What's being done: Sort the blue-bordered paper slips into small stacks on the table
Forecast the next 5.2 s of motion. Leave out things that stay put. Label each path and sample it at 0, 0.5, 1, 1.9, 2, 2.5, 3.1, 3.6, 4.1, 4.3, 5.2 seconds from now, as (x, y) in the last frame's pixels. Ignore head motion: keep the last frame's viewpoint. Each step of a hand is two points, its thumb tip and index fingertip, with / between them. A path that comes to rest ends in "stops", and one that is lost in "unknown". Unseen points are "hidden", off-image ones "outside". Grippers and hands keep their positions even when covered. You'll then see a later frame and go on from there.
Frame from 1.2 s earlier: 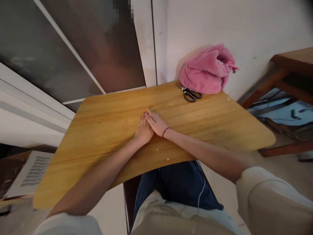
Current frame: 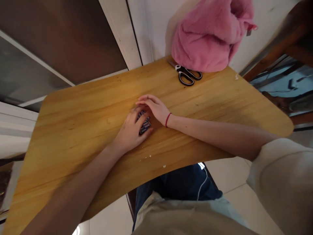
bunch of blue-bordered paper slips: (144, 123) (143, 127) (143, 127) (142, 129) (142, 128) (141, 128) (139, 126) (138, 126) (139, 125) (139, 126) (123, 125)
left hand: (151, 128)/(151, 114) (151, 127)/(146, 124) (152, 126)/(147, 122) (151, 126)/(147, 125) (151, 126)/(147, 125) (150, 127)/(147, 123) (148, 129)/(142, 123) (148, 128)/(142, 122) (147, 126)/(143, 124) (145, 125)/(142, 126) (120, 101)/(120, 114)
right hand: (142, 99)/(140, 101) (143, 99)/(142, 101) (143, 101)/(142, 102) (144, 106)/(140, 104) (144, 107)/(140, 105) (144, 109)/(138, 106) (144, 108)/(139, 106) (144, 109)/(140, 105) (144, 109)/(140, 106) (144, 108)/(140, 105) (138, 107)/(136, 106)

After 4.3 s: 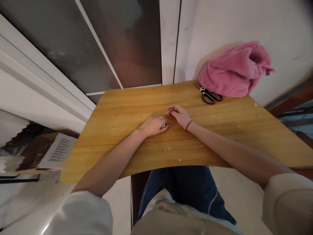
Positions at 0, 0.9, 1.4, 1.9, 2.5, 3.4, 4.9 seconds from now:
bunch of blue-bordered paper slips: (163, 125) (154, 120) (158, 111) (168, 108) (180, 108) (171, 116) (179, 115)
left hand: (169, 125)/(165, 126) (158, 102)/(154, 112) (161, 94)/(157, 104) (169, 97)/(172, 105) (152, 129)/(153, 120) (170, 120)/(172, 113) (175, 114)/(175, 118)
right hand: (170, 113)/(168, 110) (168, 110)/(166, 109) (162, 102)/(156, 109) unknown

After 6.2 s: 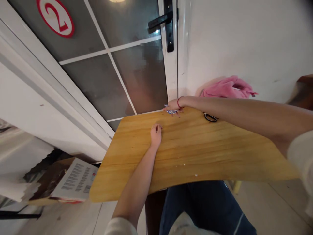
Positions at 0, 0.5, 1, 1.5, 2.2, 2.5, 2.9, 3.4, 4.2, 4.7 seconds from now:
bunch of blue-bordered paper slips: (172, 110) (174, 108) (172, 96) (176, 110) (179, 110) (179, 112) (179, 119) (179, 119) (176, 125) (176, 126)
left hand: (159, 124)/(161, 129) (161, 125)/(163, 130) (160, 125)/(162, 129) (158, 125)/(160, 128) (159, 124)/(160, 127) (159, 125)/(160, 127) (160, 124)/(160, 127) (159, 125)/(160, 127) (173, 130)/(167, 121) (173, 116)/(170, 113)
right hand: (162, 114)/(171, 116) (171, 116)/(181, 116) (171, 102)/(179, 100) (179, 102)/(186, 100) (173, 106)/(181, 103) (178, 107)/(183, 106) (175, 109)/(181, 108) (173, 110)/(179, 110) (178, 130)/(179, 119) (174, 118)/(174, 112)

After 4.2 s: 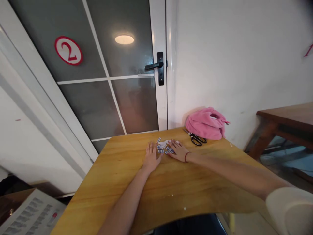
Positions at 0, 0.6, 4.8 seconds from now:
bunch of blue-bordered paper slips: (165, 148) (167, 148) (176, 170)
left hand: (162, 152)/(157, 143) (163, 138)/(159, 134) (155, 152)/(158, 147)
right hand: (167, 153)/(168, 141) (163, 139)/(164, 134) (179, 138)/(179, 136)

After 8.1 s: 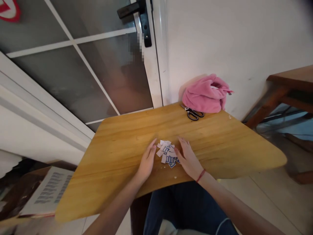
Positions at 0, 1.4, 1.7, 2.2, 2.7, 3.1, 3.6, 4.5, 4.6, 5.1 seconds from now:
bunch of blue-bordered paper slips: (168, 153) (166, 138) (164, 146) (167, 148) (170, 142) (172, 139) (172, 140) (167, 142) (170, 142) (170, 143)
left hand: (155, 144)/(158, 139) (156, 129)/(157, 119) (139, 107)/(144, 93) (161, 133)/(164, 128) (169, 159)/(160, 139) (179, 145)/(167, 126) (179, 145)/(169, 127) (174, 140)/(169, 131) (176, 140)/(172, 131) (179, 143)/(171, 141)
right hand: (174, 147)/(176, 137) (169, 123)/(164, 117) (178, 95)/(169, 88) (165, 166)/(167, 145) (172, 138)/(174, 125) (176, 126)/(171, 122) (169, 121)/(166, 120) (178, 118)/(175, 120) stops

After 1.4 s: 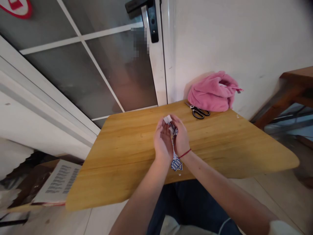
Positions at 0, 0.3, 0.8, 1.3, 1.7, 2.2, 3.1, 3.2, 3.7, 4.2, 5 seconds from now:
bunch of blue-bordered paper slips: (173, 136) (171, 144) (172, 146) (175, 140) (177, 137) (176, 139) (172, 140) (174, 140) (174, 141) (170, 143) (169, 95)
left hand: (161, 127)/(162, 117) (147, 104)/(152, 89) (167, 131)/(169, 126) (174, 157)/(165, 137) (183, 143)/(172, 124) (184, 144)/(174, 125) (179, 138)/(174, 129) (181, 139)/(177, 130) (184, 142)/(175, 139) (176, 140)/(171, 144) (184, 93)/(171, 103)
right hand: (175, 121)/(169, 115) (186, 93)/(177, 85) (169, 163)/(172, 143) (177, 136)/(179, 124) (181, 124)/(176, 120) (174, 120)/(171, 118) (183, 116)/(180, 118) stops

